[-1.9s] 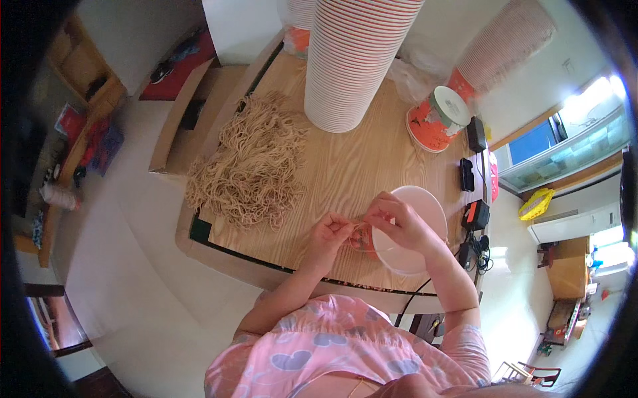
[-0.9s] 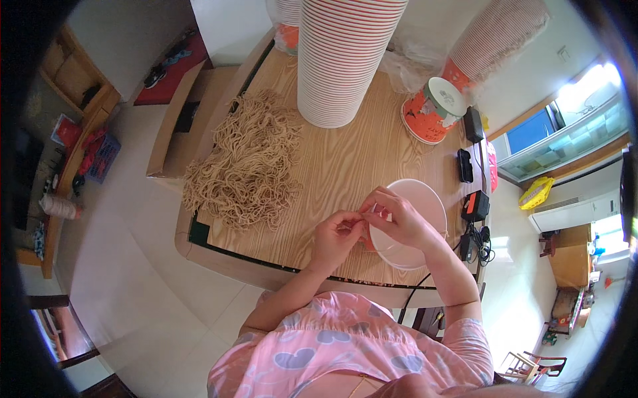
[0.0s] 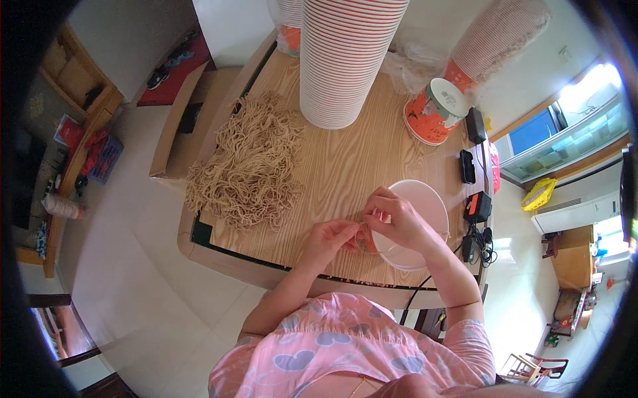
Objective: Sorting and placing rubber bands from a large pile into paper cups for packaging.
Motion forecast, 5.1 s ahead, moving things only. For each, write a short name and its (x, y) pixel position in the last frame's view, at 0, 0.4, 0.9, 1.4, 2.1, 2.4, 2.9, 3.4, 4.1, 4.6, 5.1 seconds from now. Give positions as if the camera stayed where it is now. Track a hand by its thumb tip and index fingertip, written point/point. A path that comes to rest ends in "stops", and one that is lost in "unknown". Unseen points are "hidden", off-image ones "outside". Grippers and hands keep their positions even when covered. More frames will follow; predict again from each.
orange Halloween paper bucket: (407, 227) (408, 227) (407, 226) (407, 226) (407, 222) (406, 227) (406, 240) (403, 243) (409, 242) stops
piece of tan twine: (363, 222) (362, 222) (361, 221) (361, 222) (386, 245) (391, 247) (387, 232) (380, 222) (378, 233) (372, 233) (368, 238)
left hand: (351, 226)/(360, 226) (352, 228)/(356, 224) (351, 227)/(355, 225) (354, 226)/(356, 224) (353, 226)/(357, 217) (361, 236)/(365, 221) (366, 228)/(368, 225) (365, 226)/(366, 224) (366, 236)/(366, 231) stops
right hand: (369, 221)/(370, 215) (370, 222)/(369, 216) (369, 220)/(370, 215) (370, 221)/(370, 216) (393, 266)/(398, 255) (406, 263)/(407, 258) (386, 239)/(389, 230) (390, 228)/(391, 225) (389, 237)/(386, 235) (380, 241)/(379, 236) (372, 250)/(368, 247)

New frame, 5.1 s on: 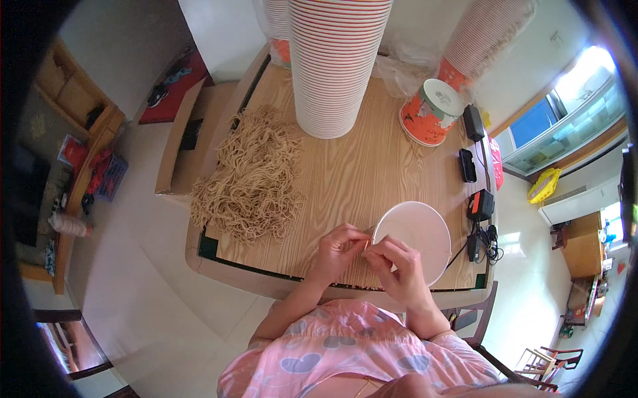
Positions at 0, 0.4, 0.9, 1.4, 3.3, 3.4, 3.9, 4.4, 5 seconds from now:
orange Halloween paper bucket: (410, 245) (415, 248) (411, 249) (392, 201) (399, 196) stops
piece of tan twine: (369, 244) (383, 247) (395, 253) (423, 212) (421, 204) stops
left hand: (364, 242)/(365, 237) (374, 247)/(374, 241) (377, 255)/(383, 249) (379, 244)/(382, 234) (373, 235)/(374, 234) (373, 236)/(376, 234) (375, 237)/(378, 233) (372, 227)/(377, 230) (381, 231)/(386, 232)
right hand: (371, 256)/(368, 253) (392, 251)/(385, 258) (415, 257)/(418, 263) (401, 252)/(405, 243) (400, 254)/(408, 241) (398, 255)/(403, 243) (382, 255)/(384, 252) (381, 260)/(384, 258) (383, 267)/(385, 263)

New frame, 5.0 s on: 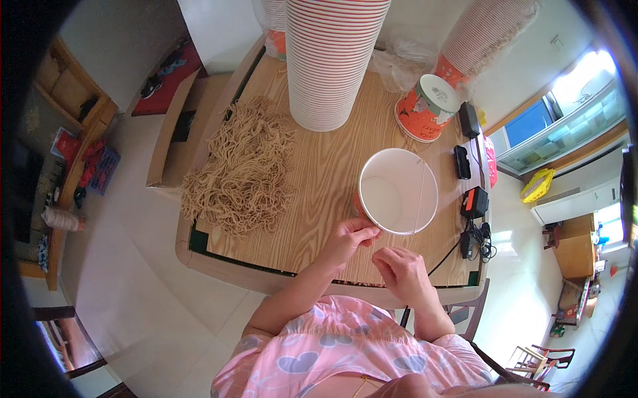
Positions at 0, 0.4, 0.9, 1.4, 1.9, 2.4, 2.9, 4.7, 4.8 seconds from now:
orange Halloween paper bucket: (397, 192) (397, 192) (397, 191) (397, 193) (398, 195) (402, 195) (405, 196) (407, 257) (403, 258)
piece of tan twine: (420, 199) (422, 197) (423, 197) (424, 198) (420, 199) (419, 200) (429, 201) hidden (396, 216)
left hand: (374, 227)/(380, 227) (367, 229)/(367, 225) (371, 230)/(368, 225) (375, 231)/(378, 230) (378, 228)/(374, 216) (380, 233)/(386, 219) (384, 236)/(378, 233) (373, 245)/(368, 234) (371, 245)/(374, 233)
right hand: (377, 263)/(378, 259) (387, 248)/(389, 244) (380, 249)/(382, 247) (377, 252)/(376, 247) (390, 241)/(393, 240) (390, 253)/(392, 249) (383, 247)/(384, 247) (394, 210)/(391, 205) (398, 218)/(390, 209)

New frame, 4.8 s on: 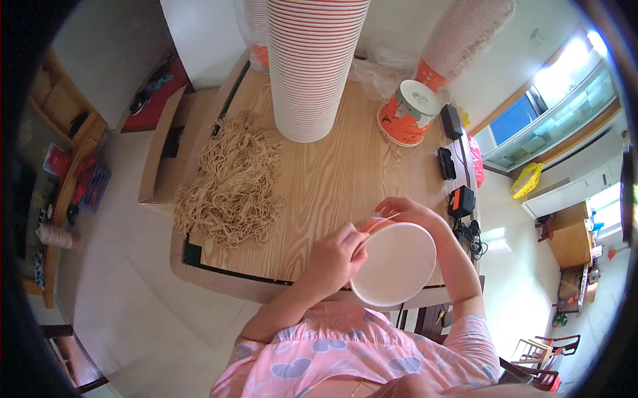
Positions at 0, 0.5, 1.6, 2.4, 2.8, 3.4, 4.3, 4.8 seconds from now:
orange Halloween paper bucket: (393, 261) (390, 209) (421, 83) (407, 100) (405, 105) stops
stack of nested paper buckets: (316, 25) (316, 25) (316, 25) (316, 25) (316, 25) (316, 25) (316, 25) outside
left hand: (360, 249)/(362, 237) (349, 244)/(350, 218) (330, 234)/(330, 228) (331, 235)/(330, 227) (331, 235)/(330, 228) (331, 234)/(331, 228) (323, 208)/(323, 200) outside
right hand: (386, 223)/(378, 214) (434, 209)/(431, 187) (463, 96)/(462, 87) (448, 113)/(445, 104) (444, 119)/(443, 111) (441, 120)/(440, 111) (441, 124)/(441, 93) outside

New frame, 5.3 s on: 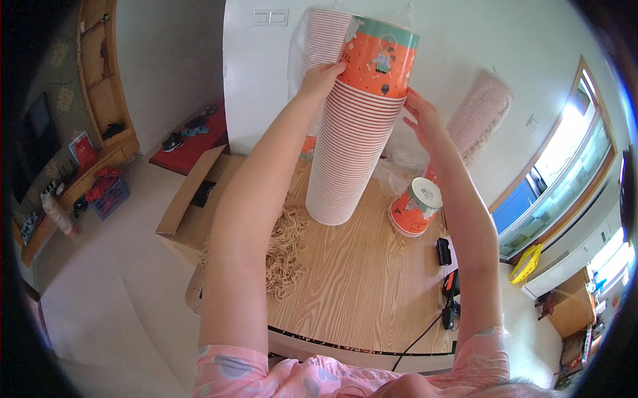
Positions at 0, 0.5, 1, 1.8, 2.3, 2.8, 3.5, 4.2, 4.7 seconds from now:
stack of nested paper buckets: (366, 104) (374, 91) (367, 88) (368, 101) (359, 105) (356, 101) (379, 73) (369, 212) (342, 224)
orange Halloween paper bucket: (378, 57) (389, 26) (376, 18) (379, 43) (369, 53) (360, 52) (414, 48) (390, 142) (351, 181)
left hand: (346, 64)/(344, 67) (365, 39)/(355, 31) (361, 21)/(347, 15) (339, 48)/(339, 44) (343, 144)/(318, 115) (345, 139)/(316, 108) (365, 101)/(340, 66) (350, 245)/(323, 200) (334, 256)/(316, 220)
right hand: (408, 93)/(404, 89) (426, 64)/(422, 55) (399, 50)/(407, 28) (418, 73)/(418, 58) (366, 139)/(388, 110) (360, 142)/(389, 105) (382, 108)/(415, 79) (374, 246)/(408, 195) (345, 258)/(372, 223)

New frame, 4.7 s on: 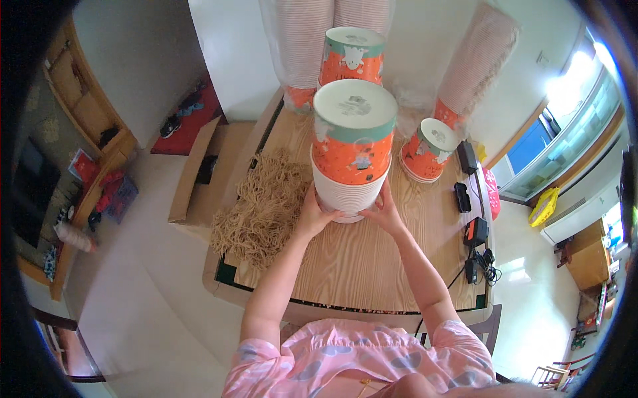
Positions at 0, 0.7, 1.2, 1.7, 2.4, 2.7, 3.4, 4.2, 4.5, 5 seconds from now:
stack of nested paper buckets: (350, 179) (347, 155) (345, 151) stops
orange Halloween paper bucket: (353, 131) (352, 113) (352, 111) (354, 109) (367, 61) (383, 187) (385, 240) (391, 237) stops
left hand: (346, 214)/(322, 177) (337, 184)/(311, 158) (311, 138)/(313, 140) (320, 138)/(314, 143) (319, 94)/(315, 99) (331, 186)/(335, 180) (334, 250)/(337, 239) (274, 236)/(271, 235) (244, 222)/(242, 216) (234, 208)/(231, 204)
right hand: (359, 215)/(384, 173) (365, 182)/(379, 150) (386, 137)/(384, 144) (388, 137)/(385, 141) (406, 101)/(403, 106) (444, 178)/(436, 171) (413, 272)/(409, 268) (415, 283)/(417, 281) (410, 287)/(411, 284) (406, 285)/(408, 283)

